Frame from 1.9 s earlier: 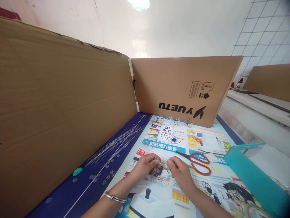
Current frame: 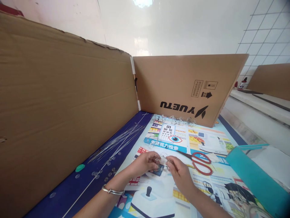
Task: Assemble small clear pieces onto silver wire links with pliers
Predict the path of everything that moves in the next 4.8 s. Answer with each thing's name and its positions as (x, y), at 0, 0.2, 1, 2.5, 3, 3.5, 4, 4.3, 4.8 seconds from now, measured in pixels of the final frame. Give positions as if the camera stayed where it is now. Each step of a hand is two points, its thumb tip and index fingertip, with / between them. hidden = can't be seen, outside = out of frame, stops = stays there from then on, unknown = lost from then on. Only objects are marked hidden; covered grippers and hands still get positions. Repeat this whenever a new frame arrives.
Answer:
loop of clear beads on silver wire links: (163, 165) (159, 164) (153, 179) (154, 173) (156, 179) (159, 178) (160, 176) (157, 176) (157, 177)
left hand: (159, 166)/(161, 161) (154, 164)/(160, 163) (145, 175)/(147, 171) (155, 158)/(154, 160) (158, 156)/(160, 159) (159, 158)/(161, 161) (159, 159)/(158, 162) (157, 153)/(157, 158) (158, 155)/(159, 159)
right hand: (170, 164)/(167, 160) (170, 171)/(161, 165) (164, 177)/(160, 177) (165, 168)/(161, 164) (164, 164)/(162, 173) (165, 164)/(164, 172) (168, 161)/(168, 169) (165, 163)/(164, 170) (163, 162)/(163, 171)

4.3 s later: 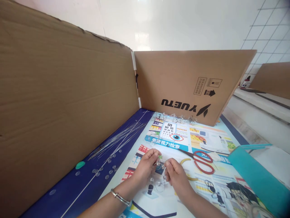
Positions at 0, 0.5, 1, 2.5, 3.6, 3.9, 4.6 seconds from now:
loop of clear beads on silver wire links: (159, 174) (159, 175) (159, 173) (155, 180) (152, 177) stops
left hand: (159, 152)/(159, 156) (160, 154)/(161, 157) (159, 151)/(158, 156) (148, 194)/(160, 167) (145, 190)/(155, 160) (146, 190)/(156, 161) (145, 192)/(153, 166)
right hand: (167, 161)/(166, 169) (165, 160)/(165, 169) (167, 160)/(166, 166) (159, 193)/(159, 169) (156, 189)/(161, 164) (156, 188)/(160, 164) (157, 192)/(159, 164)

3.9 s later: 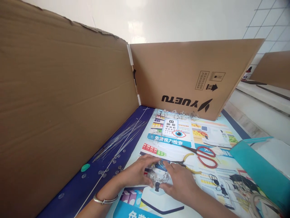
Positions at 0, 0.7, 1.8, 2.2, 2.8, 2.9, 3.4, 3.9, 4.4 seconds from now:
left hand: (154, 188)/(161, 160) (153, 190)/(159, 164) (155, 189)/(161, 163) (155, 189)/(160, 164) (154, 191)/(159, 166) (154, 190)/(158, 166) (155, 189)/(158, 167) (151, 181)/(155, 162) (152, 181)/(152, 168)
right hand: (163, 185)/(165, 162) (164, 188)/(164, 162) (164, 190)/(164, 163) (163, 190)/(164, 163) (161, 191)/(164, 166) (161, 191)/(164, 166) (161, 190)/(164, 167) (163, 190)/(165, 164) (166, 181)/(167, 166)

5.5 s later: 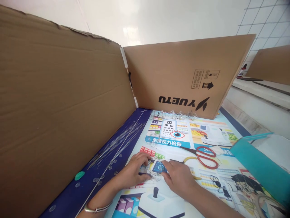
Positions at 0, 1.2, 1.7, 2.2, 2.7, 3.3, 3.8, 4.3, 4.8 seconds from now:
left hand: (147, 176)/(147, 168) (149, 176)/(150, 159) (151, 183)/(155, 155) (151, 183)/(154, 155) (152, 183)/(157, 155) (152, 184)/(156, 156) (152, 185)/(155, 162) (152, 183)/(156, 154) (152, 183)/(155, 154)
right hand: (164, 172)/(163, 162) (164, 173)/(164, 160) (162, 175)/(163, 159) (162, 175)/(162, 159) stops

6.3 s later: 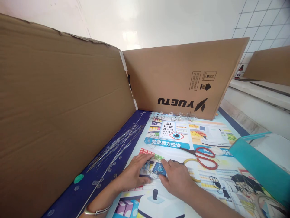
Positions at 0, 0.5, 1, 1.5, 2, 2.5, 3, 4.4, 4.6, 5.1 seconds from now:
left hand: (151, 182)/(154, 155) (146, 173)/(153, 155) (146, 169)/(151, 155) (146, 167)/(148, 159) (146, 167)/(149, 167) (146, 168)/(150, 169) (144, 168)/(149, 168) (142, 169)/(149, 169) (142, 169)/(148, 169) (143, 168)/(151, 166)
right hand: (162, 175)/(163, 161) (164, 172)/(165, 162) (165, 171)/(164, 166) (166, 172)/(159, 165) (165, 172)/(158, 165) (164, 172)/(161, 170) (165, 172)/(161, 169) (165, 173)/(160, 170) (165, 173)/(159, 170) (165, 173)/(158, 166)

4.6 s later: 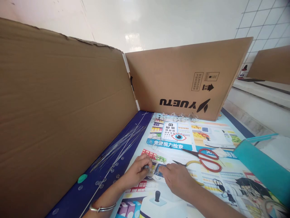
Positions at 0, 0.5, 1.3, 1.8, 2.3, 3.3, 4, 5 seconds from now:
loop of clear beads on silver wire links: (154, 170) (154, 170) (156, 167) (155, 166) (154, 164) (153, 163) (151, 160) (147, 164)
left hand: (144, 170)/(151, 171) (145, 169)/(153, 167) (149, 176)/(150, 159) (150, 174)/(151, 159) (147, 164)/(149, 155) (147, 163)/(149, 164) (144, 160)/(147, 161) (134, 154)/(139, 149)
right hand: (167, 175)/(162, 171) (167, 174)/(160, 168) (168, 172)/(163, 156) (167, 172)/(162, 158) (168, 173)/(161, 161) (164, 164)/(162, 165) (161, 160)/(160, 164) (164, 162)/(162, 165)

